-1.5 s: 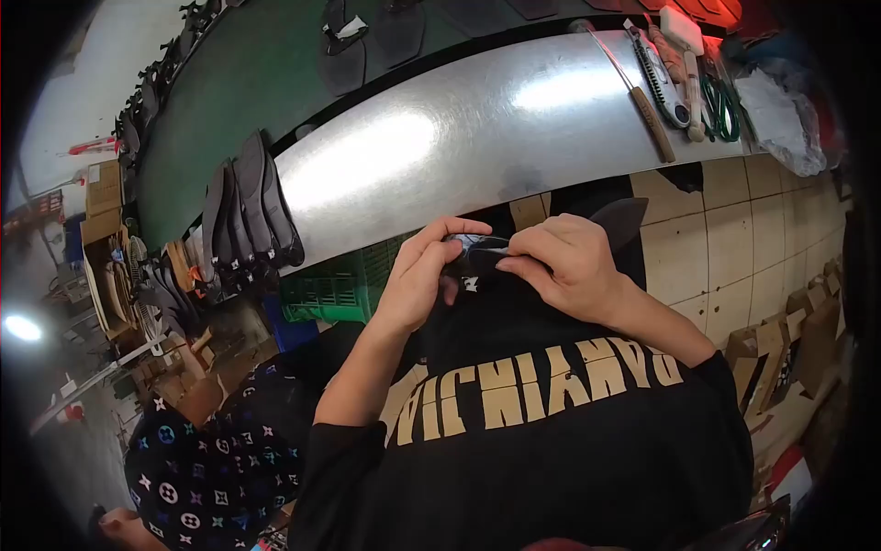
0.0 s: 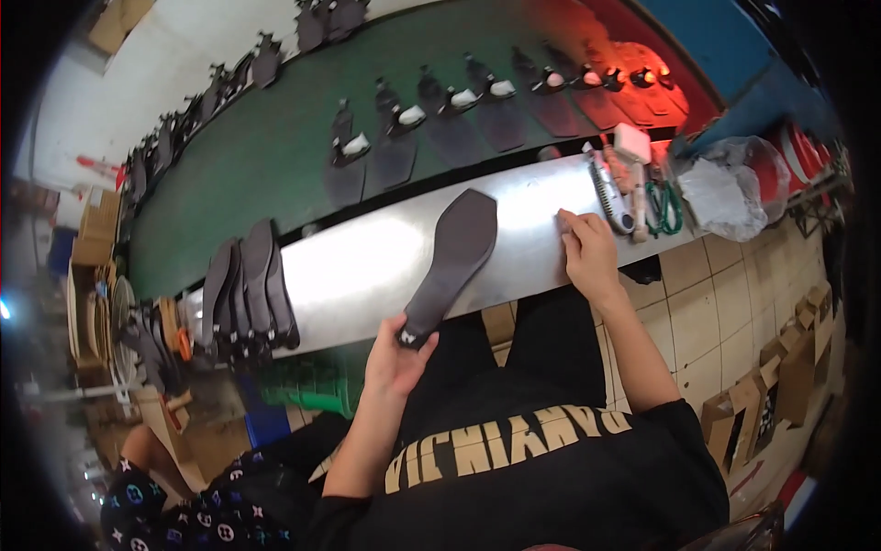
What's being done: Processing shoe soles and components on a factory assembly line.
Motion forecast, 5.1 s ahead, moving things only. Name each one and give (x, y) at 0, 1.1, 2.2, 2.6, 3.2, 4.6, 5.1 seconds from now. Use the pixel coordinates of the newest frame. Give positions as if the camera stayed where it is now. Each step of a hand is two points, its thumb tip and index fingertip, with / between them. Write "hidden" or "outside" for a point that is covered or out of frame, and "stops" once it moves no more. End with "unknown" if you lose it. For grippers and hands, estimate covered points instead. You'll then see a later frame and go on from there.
wooden-handled awl: (569, 227) (482, 328) (424, 374) (559, 196) (581, 191) stops
black high-heel shoe sole: (452, 264) (498, 272) (354, 215) (246, 267) (269, 274) stops
black high-heel shoe sole: (346, 158) (346, 158) (346, 158) (346, 158) (331, 159) (489, 313) (495, 320)
left hand: (398, 315)/(409, 307) (369, 299)/(427, 310) (319, 284)/(364, 277) (212, 302)/(186, 302) (320, 149)/(310, 143) (443, 317)/(440, 287) (448, 325)/(449, 292)
right hand: (571, 237)/(565, 211) (484, 325)/(464, 322) (448, 378)/(443, 377) (571, 216)/(562, 191) (557, 212)/(548, 185) (496, 336)/(485, 293) (497, 337)/(482, 293)

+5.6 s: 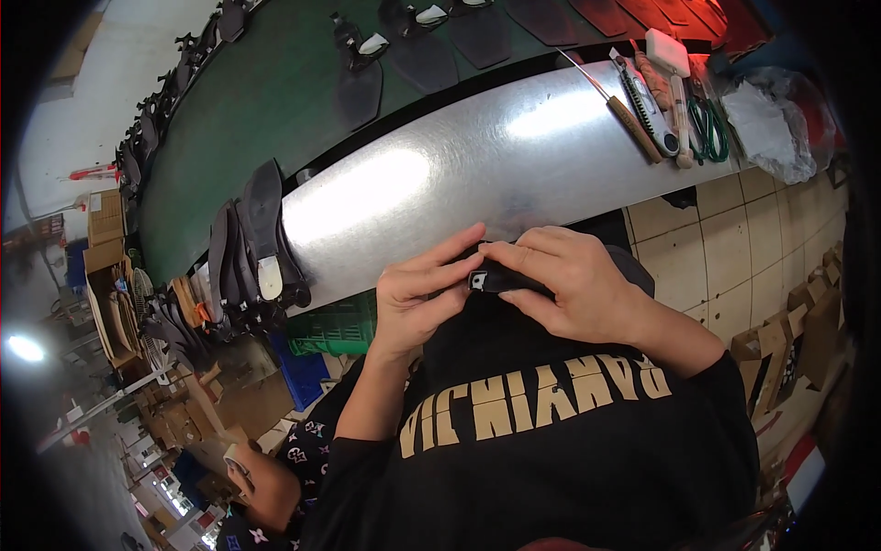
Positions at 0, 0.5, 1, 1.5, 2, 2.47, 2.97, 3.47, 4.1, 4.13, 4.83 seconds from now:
wooden-handled awl: (617, 107) (617, 107) (617, 107) (617, 107) (617, 107) (575, 181) (500, 242) (517, 272) (470, 276) (469, 277) (538, 172)
black high-heel shoe sole: (537, 275) (541, 264) (528, 268) (529, 274) (505, 251) (455, 173) (479, 177) (495, 222) (373, 175) (368, 182) (226, 211)
left hand: (465, 290)/(477, 254) (469, 271)/(475, 231) (463, 267)/(473, 230) (483, 266)/(490, 250) (441, 254)/(444, 246) (410, 234)/(426, 223) (420, 231)/(446, 233) (344, 266)/(426, 254) (379, 233)/(415, 254) (388, 235)/(416, 256) (214, 302)/(241, 272)
right hand: (516, 294)/(492, 248) (514, 295)/(505, 277) (508, 295)/(508, 280) (514, 280)/(521, 256) (511, 239)/(506, 219) (561, 184)/(543, 165) (505, 254)/(480, 231) (509, 263)/(481, 250) (487, 289)/(481, 285) (486, 288)/(480, 285) (549, 188)/(535, 172)

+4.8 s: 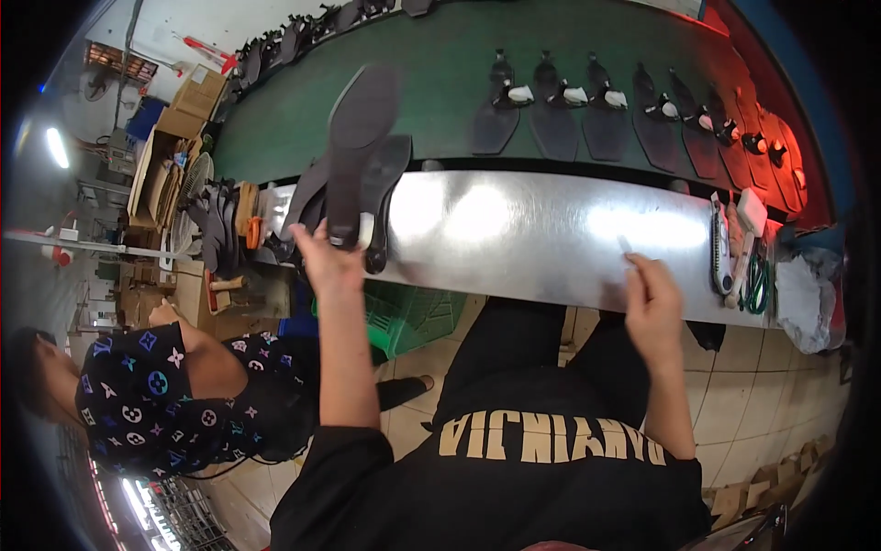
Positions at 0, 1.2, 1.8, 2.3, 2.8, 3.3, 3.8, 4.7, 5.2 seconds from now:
wooden-handled awl: (635, 264) (709, 250) stops
black high-heel shoe sole: (352, 154) (352, 183) stops
black high-heel shoe sole: (497, 110) (574, 249) (575, 325) (575, 328) (575, 328) (570, 334) (566, 341) (565, 340) (577, 346)
left hand: (298, 224)/(334, 214) (574, 217)/(578, 195) (543, 311)/(552, 282) (544, 315)/(554, 287) (543, 317)/(555, 288) (539, 323)/(553, 292) (536, 325)/(554, 298) (536, 322)/(548, 295) (531, 327)/(550, 306)
right hand: (636, 280)/(632, 263) (667, 254)/(652, 211) (592, 361)/(607, 308) (591, 358)/(600, 312) (591, 354)/(596, 312) (591, 350)/(594, 309) (595, 356)/(596, 316) (592, 352)/(595, 307) (584, 351)/(590, 310)

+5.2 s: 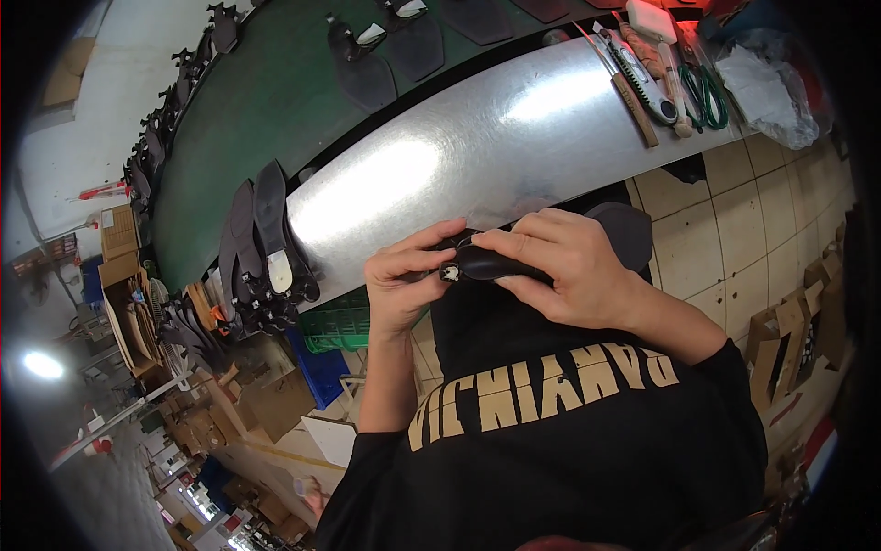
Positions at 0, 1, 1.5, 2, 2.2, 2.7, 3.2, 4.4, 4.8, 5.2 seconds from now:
wooden-handled awl: (621, 84) (621, 84) (621, 84) (621, 84) (621, 84) (621, 84) (621, 84) (486, 270) (480, 260) (460, 325)
black high-heel shoe sole: (537, 258) (548, 247) (524, 253) (538, 248) (539, 254) (530, 278) (495, 240) (492, 184) (476, 178) (480, 184)
left hand: (449, 280)/(449, 251) (465, 263)/(467, 224) (460, 257)/(463, 221) (451, 255)/(475, 232) (462, 259)/(484, 250) (473, 268)/(482, 268) (396, 244)/(414, 240) (391, 227)/(430, 221) (336, 261)/(411, 247) (326, 273)/(395, 263)
right hand: (513, 278)/(487, 236) (512, 276)/(498, 267) (505, 285)/(503, 268) (508, 265)/(516, 253) (508, 273)/(518, 262) (502, 279)/(501, 268) (510, 163)/(511, 137) (494, 269)/(473, 235) (494, 262)/(473, 260) (479, 322)/(465, 318)

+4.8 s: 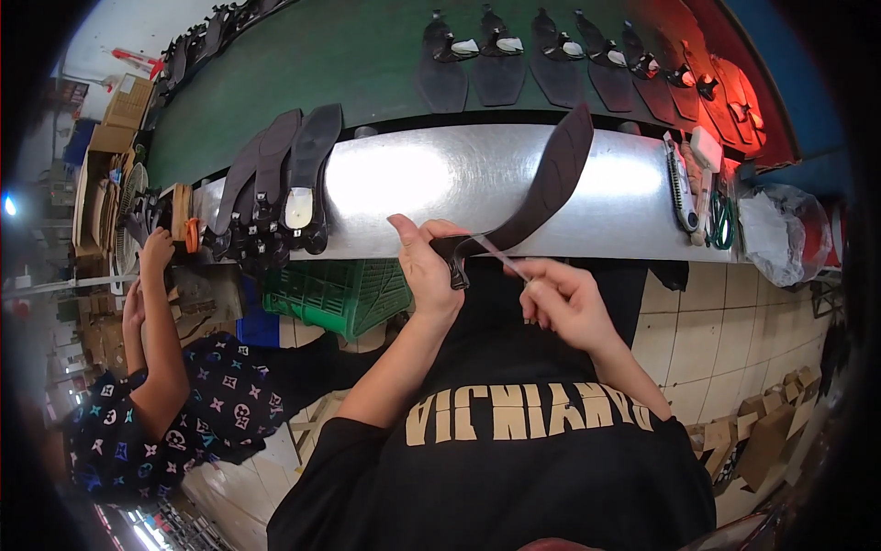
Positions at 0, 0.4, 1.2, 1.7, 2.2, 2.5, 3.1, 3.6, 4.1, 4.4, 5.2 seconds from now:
wooden-handled awl: (523, 275) (485, 325) (462, 348) (654, 176) (662, 180) (665, 189) stops
black high-heel shoe sole: (534, 209) (538, 215) (477, 155) (272, 168) (280, 161) stops
black high-heel shoe sole: (442, 67) (442, 67) (442, 67) (442, 67) (431, 74) (425, 68) (548, 247) (549, 274) (549, 275) (550, 279) (560, 298)
left hand: (391, 220)/(462, 240) (374, 226)/(444, 247) (423, 184)/(464, 203) (253, 173)/(232, 159) (443, 50)/(426, 43) (433, 67)/(423, 56) (513, 250)/(519, 217) (505, 264)/(509, 230) (508, 265)/(512, 232) (509, 271)/(518, 238) (504, 284)/(533, 255)
right hand: (534, 283)/(514, 274) (500, 330)/(493, 321) (494, 342)/(493, 340) (668, 196)/(668, 171) (669, 192)/(676, 159) (660, 193)/(670, 163) (601, 259)/(631, 225) (564, 302)/(570, 251) (563, 301)/(567, 254) (565, 297)/(566, 252) (555, 297)/(556, 255)

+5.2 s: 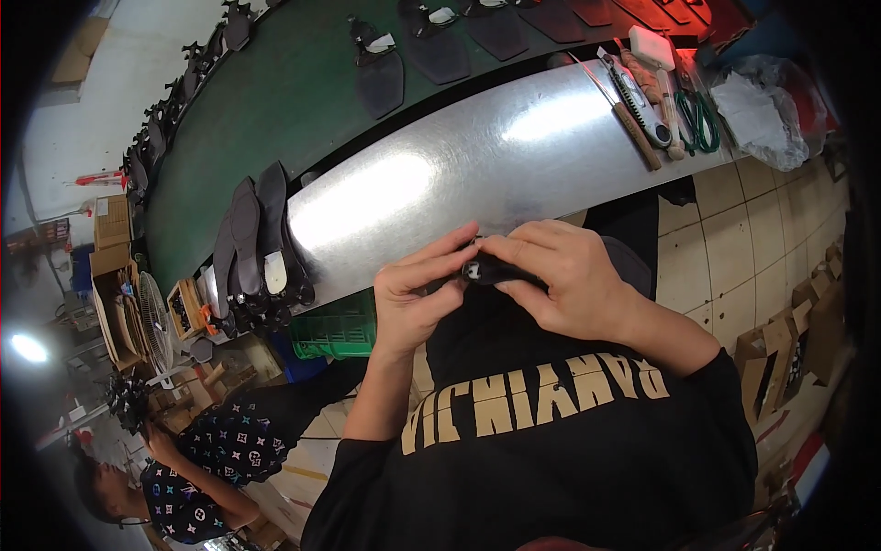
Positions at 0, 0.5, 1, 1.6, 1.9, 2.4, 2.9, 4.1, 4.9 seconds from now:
wooden-handled awl: (619, 110) (619, 110) (619, 110) (619, 110) (619, 110) (619, 110) (619, 110) (513, 247) (476, 285)
black high-heel shoe sole: (534, 271) (543, 263) (534, 266) (539, 265) (539, 265) (538, 270) (496, 234) (487, 199) (500, 235)
left hand: (459, 284)/(473, 248) (466, 277)/(474, 231) (466, 270)/(472, 235) (454, 264)/(466, 237) (471, 273)/(483, 259) (477, 265)/(476, 267) (420, 267)/(419, 263) (429, 227)/(454, 228) (335, 273)/(431, 258)
right hand: (510, 283)/(491, 243) (515, 280)/(511, 273) (509, 299)/(511, 281) (516, 289)/(506, 276) (513, 278)/(506, 246) (503, 278)/(500, 257) (508, 227)/(507, 201) (507, 257)/(482, 228) (492, 287)/(484, 280)

